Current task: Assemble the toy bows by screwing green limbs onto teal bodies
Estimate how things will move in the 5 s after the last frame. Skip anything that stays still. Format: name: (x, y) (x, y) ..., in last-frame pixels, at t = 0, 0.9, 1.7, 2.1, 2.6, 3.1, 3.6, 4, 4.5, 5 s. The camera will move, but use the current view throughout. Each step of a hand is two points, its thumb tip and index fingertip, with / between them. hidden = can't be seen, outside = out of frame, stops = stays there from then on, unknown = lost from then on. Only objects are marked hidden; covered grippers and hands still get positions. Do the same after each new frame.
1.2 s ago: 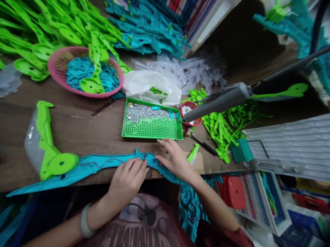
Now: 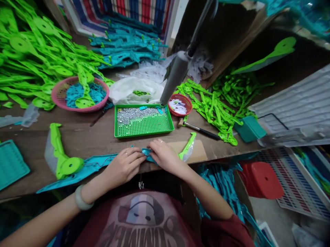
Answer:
left hand: (140, 163)/(147, 158) (142, 162)/(146, 160) (143, 163)/(147, 160) (144, 164)/(148, 163) (144, 165)/(151, 162) (144, 168)/(151, 164) (146, 165)/(150, 164) (147, 165)/(149, 165) (147, 165)/(149, 167) (148, 163)/(155, 158)
right hand: (150, 152)/(148, 152) (158, 154)/(151, 154) (150, 159)/(150, 164) (154, 157)/(148, 158) (157, 152)/(151, 152) (155, 152)/(152, 154) (156, 153)/(152, 152) (155, 148)/(153, 151) (160, 155)/(158, 159) (164, 160)/(161, 162)

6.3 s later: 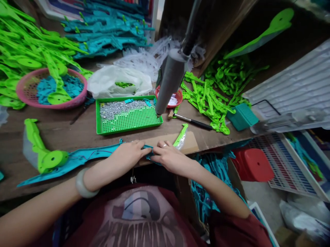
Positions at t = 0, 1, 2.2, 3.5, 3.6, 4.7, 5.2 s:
teal bow body with green limb: (101, 152) (98, 154) (61, 176) stops
teal bow cover shell: hidden hidden hidden outside (38, 157) (118, 150) (121, 150)
left hand: (141, 155)/(148, 150) (140, 153)/(148, 149) (100, 36)/(93, 27) unknown

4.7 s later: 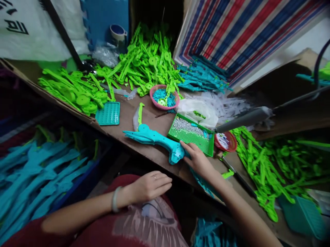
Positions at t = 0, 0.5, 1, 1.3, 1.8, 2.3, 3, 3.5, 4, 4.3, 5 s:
teal bow cover shell: (175, 151) (177, 153) (179, 152) (178, 152) (178, 151) (179, 151) (187, 151) (194, 154) (198, 153) (201, 154) (193, 153)
small green limb with clear blade: (227, 175) (227, 175) (227, 175) (227, 175) (227, 175) (227, 175) (224, 175) (221, 169) (224, 171) (216, 169) (224, 169)
left hand: (163, 187)/(171, 186) (130, 142)/(134, 131) (155, 149)/(164, 138) (155, 148)/(164, 138) (155, 146)/(163, 138) (155, 146)/(163, 138) (197, 178)/(215, 170) (195, 174)/(214, 169) (195, 175)/(215, 166) (195, 177)/(214, 166) (197, 177)/(210, 169)
right hand: (185, 156)/(179, 141) (181, 160)/(179, 144) (187, 159)/(189, 153) (188, 158)/(189, 153) (188, 159)/(189, 151) (187, 157)/(189, 151) (220, 183)/(219, 172) (226, 180)/(224, 168) (237, 176)/(231, 172) (210, 182)/(206, 176) (218, 176)/(214, 169)

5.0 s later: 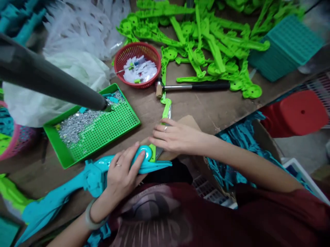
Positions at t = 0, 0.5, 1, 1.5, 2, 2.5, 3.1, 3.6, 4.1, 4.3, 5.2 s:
teal bow cover shell: (94, 178) (96, 178) (95, 184) (118, 170) (120, 164) (124, 164) (124, 165) (117, 171) (122, 166) stops
small green limb with clear blade: (163, 123) (163, 129) (133, 143) stops
grey electric screwdriver: (46, 75) (46, 75) (46, 75) (3, 31) (39, 77) (27, 88) hidden outside outside (4, 115) outside
left hand: (147, 166)/(145, 150) (149, 168)/(148, 153) (150, 177)/(147, 164) (106, 187)/(106, 175) (107, 194)/(114, 177) (111, 195)/(118, 179) (118, 190)/(118, 178) (106, 199)/(117, 189) (117, 191)/(116, 180) (114, 192)/(116, 179) (114, 191)/(111, 182)
right hand: (161, 143)/(152, 139) (165, 141)/(151, 138) (164, 134)/(156, 108) (33, 144)/(34, 111) (15, 128)/(26, 100) (26, 129)/(28, 111) outside (31, 215)/(30, 209) outside (18, 147)/(14, 130) outside/(61, 232)

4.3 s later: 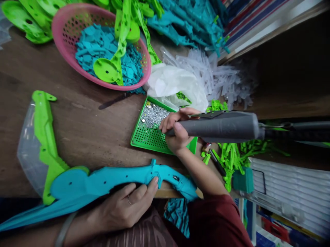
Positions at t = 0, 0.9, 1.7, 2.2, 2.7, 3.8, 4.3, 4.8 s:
teal bow cover shell: (153, 174) (154, 176) (139, 169) (146, 174) (146, 174) (145, 182) (143, 175) (141, 163)
grey electric screwdriver: (217, 128) outside (226, 120) (289, 134) (306, 166) (228, 122) (228, 119) (228, 117)
small teal cover plate: (188, 127) (188, 127) (188, 127) (188, 127) (188, 127) hidden hidden (165, 169)
left hand: (149, 200)/(158, 188) (146, 197)/(156, 189) (179, 195)/(186, 184) (178, 122)/(174, 120) (171, 113)/(168, 116) (176, 173)/(175, 176) (170, 176)/(173, 177) (164, 182)/(170, 173)
right hand: (172, 124)/(180, 112) outside/(171, 230) (203, 123)/(201, 108) (250, 126)/(252, 117) (259, 146)/(267, 141) (210, 123)/(207, 116) unknown

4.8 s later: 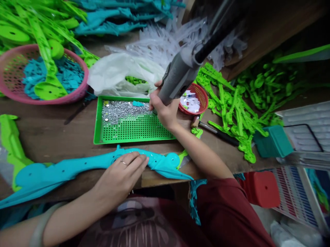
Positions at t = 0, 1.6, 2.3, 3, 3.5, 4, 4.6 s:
teal bow cover shell: (117, 158) (122, 165) (122, 166) (117, 173) (113, 179) (109, 187) (89, 190)
small green limb with clear blade: (183, 157) (183, 157) (183, 157) (183, 157) (183, 157) (183, 164) (170, 159)
grey electric screwdriver: (178, 77) (189, 92) (169, 75) (189, 90) (201, 99) stops
small teal cover plate: (148, 158) (142, 157) (146, 159) (141, 166) (138, 171) (137, 184) (119, 189)
left hand: (139, 169)/(148, 159) (155, 176)/(163, 162) (163, 178)/(168, 165) unknown
right hand: (150, 92)/(154, 88) (125, 122)/(116, 115) (122, 98)/(130, 85) unknown

